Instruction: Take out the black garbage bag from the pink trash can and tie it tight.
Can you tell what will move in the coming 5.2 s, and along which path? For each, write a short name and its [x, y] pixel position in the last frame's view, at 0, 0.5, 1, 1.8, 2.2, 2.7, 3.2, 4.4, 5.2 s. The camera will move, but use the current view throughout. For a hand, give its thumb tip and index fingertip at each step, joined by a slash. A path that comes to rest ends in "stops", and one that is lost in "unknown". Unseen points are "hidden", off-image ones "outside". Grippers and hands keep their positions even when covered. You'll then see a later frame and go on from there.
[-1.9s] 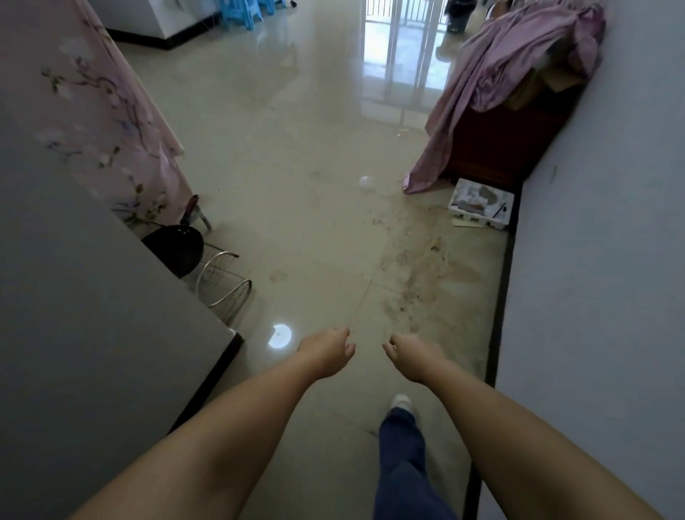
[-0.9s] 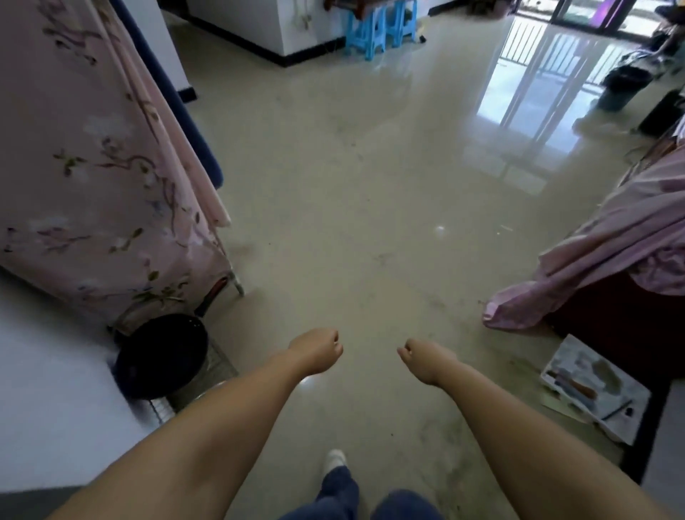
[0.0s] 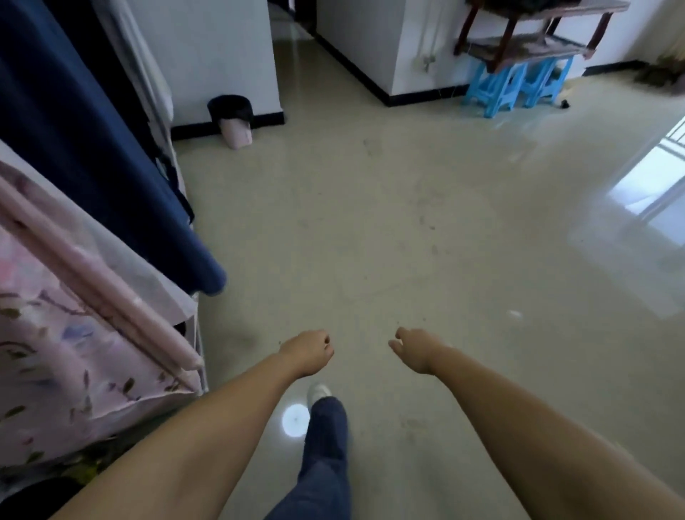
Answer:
left hand: [329, 343]/[325, 345] [305, 192]/[302, 200] [283, 120]/[281, 129] [235, 64]/[234, 72] [226, 55]/[227, 63] [216, 75]/[216, 82] [224, 117]/[228, 123] [212, 114]/[213, 113] [218, 108]/[221, 107]
right hand: [391, 339]/[401, 335] [352, 187]/[359, 193] [320, 112]/[326, 119] [265, 62]/[271, 69] [254, 53]/[259, 60] [237, 72]/[242, 80] [240, 112]/[243, 122] [246, 110]/[247, 114] [245, 111]/[245, 112]

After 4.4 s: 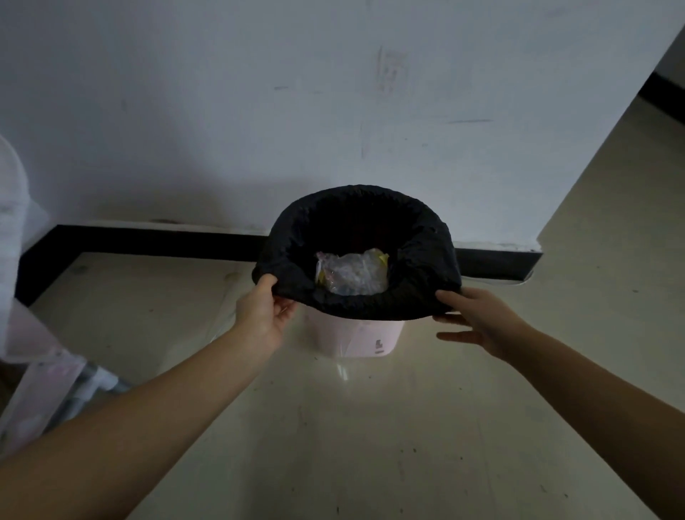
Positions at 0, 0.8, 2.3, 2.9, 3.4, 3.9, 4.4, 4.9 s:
black garbage bag: [359, 250] [365, 256] [370, 255] [358, 286] [345, 290] [356, 300] [348, 266] [405, 188]
pink trash can: [356, 331] [356, 331] [356, 331] [356, 331] [356, 331] [356, 331] [357, 352] [334, 295]
left hand: [279, 277]/[285, 276] [307, 270]/[318, 268] [313, 228]/[315, 207] [377, 312]/[400, 288] [274, 240]/[287, 240] [385, 280]/[392, 283] [284, 285]/[280, 286] [272, 250]/[261, 249]
right hand: [434, 293]/[431, 296] [427, 295]/[425, 294] [419, 261]/[396, 260] [363, 275]/[357, 274] [370, 289]/[361, 287] [371, 308]/[362, 289] [388, 214]/[372, 208] [484, 165]/[487, 125]

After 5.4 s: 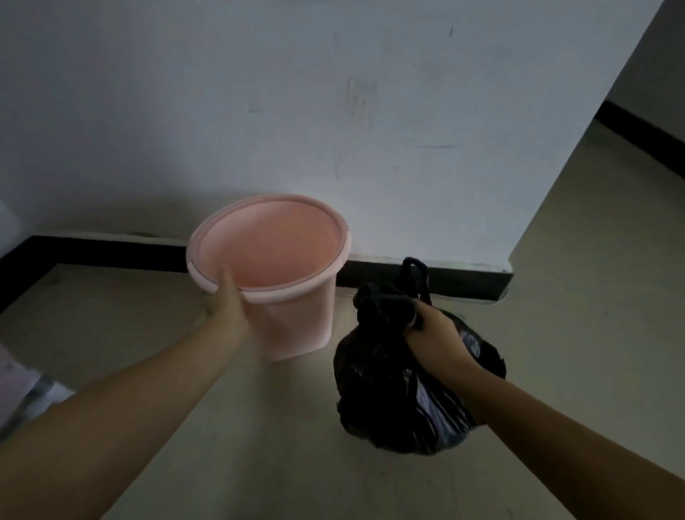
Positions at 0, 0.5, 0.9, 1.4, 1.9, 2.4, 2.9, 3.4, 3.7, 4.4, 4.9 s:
black garbage bag: [405, 375] [400, 401] [384, 377] [386, 371] [399, 377] [399, 383] [403, 377] [404, 388] [389, 394] [383, 389] [383, 409]
left hand: [225, 258]/[231, 274] [376, 342]/[379, 337] [316, 298]/[333, 284] [284, 327]/[278, 340] [331, 295]/[344, 286] [392, 274]/[415, 254] [376, 281]/[359, 293] [394, 325]/[407, 325] [376, 323]/[377, 332] [333, 298]/[338, 295] [291, 357]/[284, 362]
right hand: [402, 318]/[388, 309] [386, 347]/[394, 308] [436, 300]/[434, 305] [465, 221]/[452, 228] [417, 276]/[409, 278] [346, 323]/[346, 290] [395, 268]/[385, 287] [397, 269]/[384, 297] [388, 323]/[385, 300] [427, 305]/[420, 324] [502, 396]/[491, 389]

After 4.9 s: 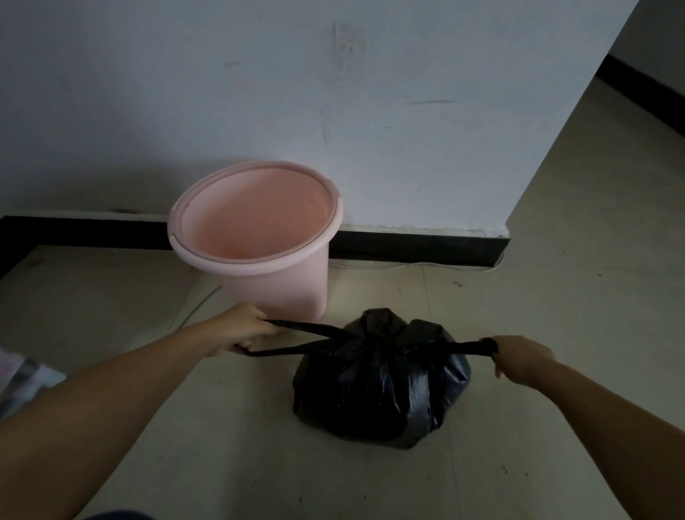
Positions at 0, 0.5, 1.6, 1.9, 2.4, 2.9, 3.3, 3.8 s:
black garbage bag: [380, 377] [374, 374] [360, 375] [358, 371] [365, 355] [374, 338] [434, 278] hidden
left hand: [285, 330]/[279, 336] [350, 302]/[338, 306] [358, 268]/[360, 271] [356, 268]/[353, 275] [356, 308]/[354, 311] [373, 313]/[345, 324] [402, 191]/[351, 227] unknown
right hand: [498, 360]/[487, 354] [435, 256]/[431, 267] [360, 290]/[365, 305] [362, 279]/[348, 285] [389, 289]/[396, 304] [411, 316]/[411, 328] [474, 199]/[485, 234] unknown

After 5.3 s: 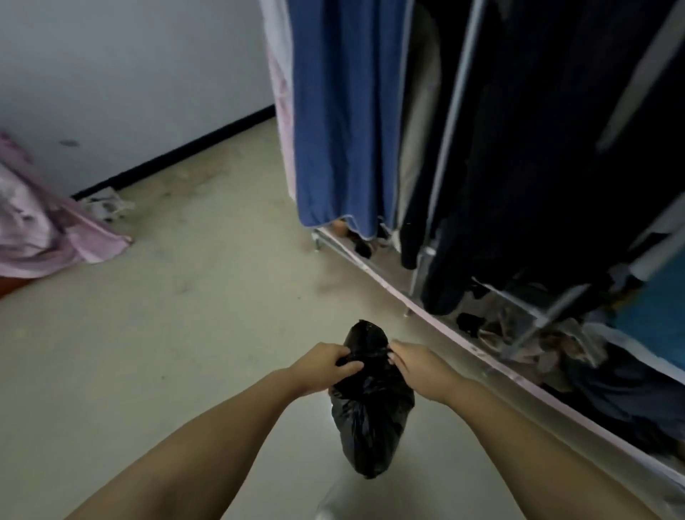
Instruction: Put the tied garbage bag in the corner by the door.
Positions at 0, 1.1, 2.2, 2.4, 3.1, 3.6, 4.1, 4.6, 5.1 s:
black garbage bag: [370, 399] [239, 236] [243, 127] [242, 117] [287, 85] [304, 72] [312, 70] [311, 100] [310, 99]
left hand: [361, 364]/[341, 374] [195, 169]/[192, 179] [211, 65]/[208, 73] [217, 55]/[212, 58] [267, 29]/[263, 32] [290, 24]/[288, 29] [297, 20]/[297, 24] [288, 25]/[286, 30] [288, 24]/[285, 30]
right hand: [389, 353]/[399, 364] [209, 163]/[216, 169] [221, 63]/[225, 64] [227, 55]/[229, 57] [275, 28]/[278, 34] [296, 19]/[296, 19] [302, 27]/[303, 25] [305, 62]/[306, 66] [307, 60]/[309, 62]

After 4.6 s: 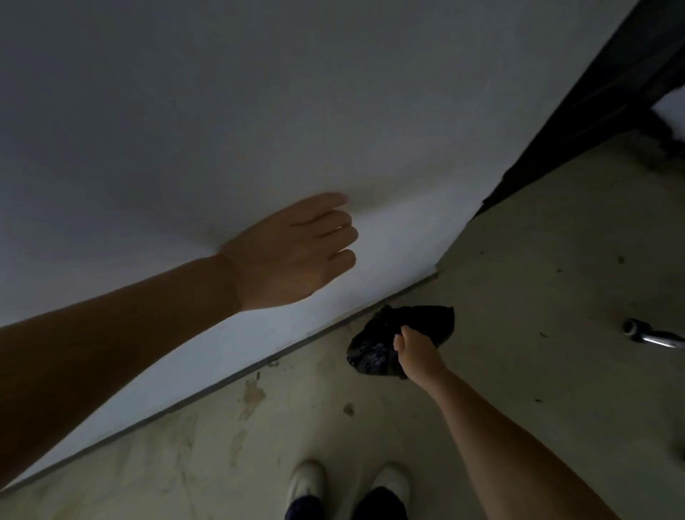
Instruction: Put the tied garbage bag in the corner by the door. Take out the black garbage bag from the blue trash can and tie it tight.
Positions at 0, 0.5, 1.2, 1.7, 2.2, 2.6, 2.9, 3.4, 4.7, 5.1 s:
left hand: [337, 243]/[317, 251] [333, 242]/[311, 254] [112, 386]/[178, 346] outside unknown
right hand: [399, 332]/[398, 337] [413, 328]/[418, 315] [303, 318]/[336, 277] outside unknown

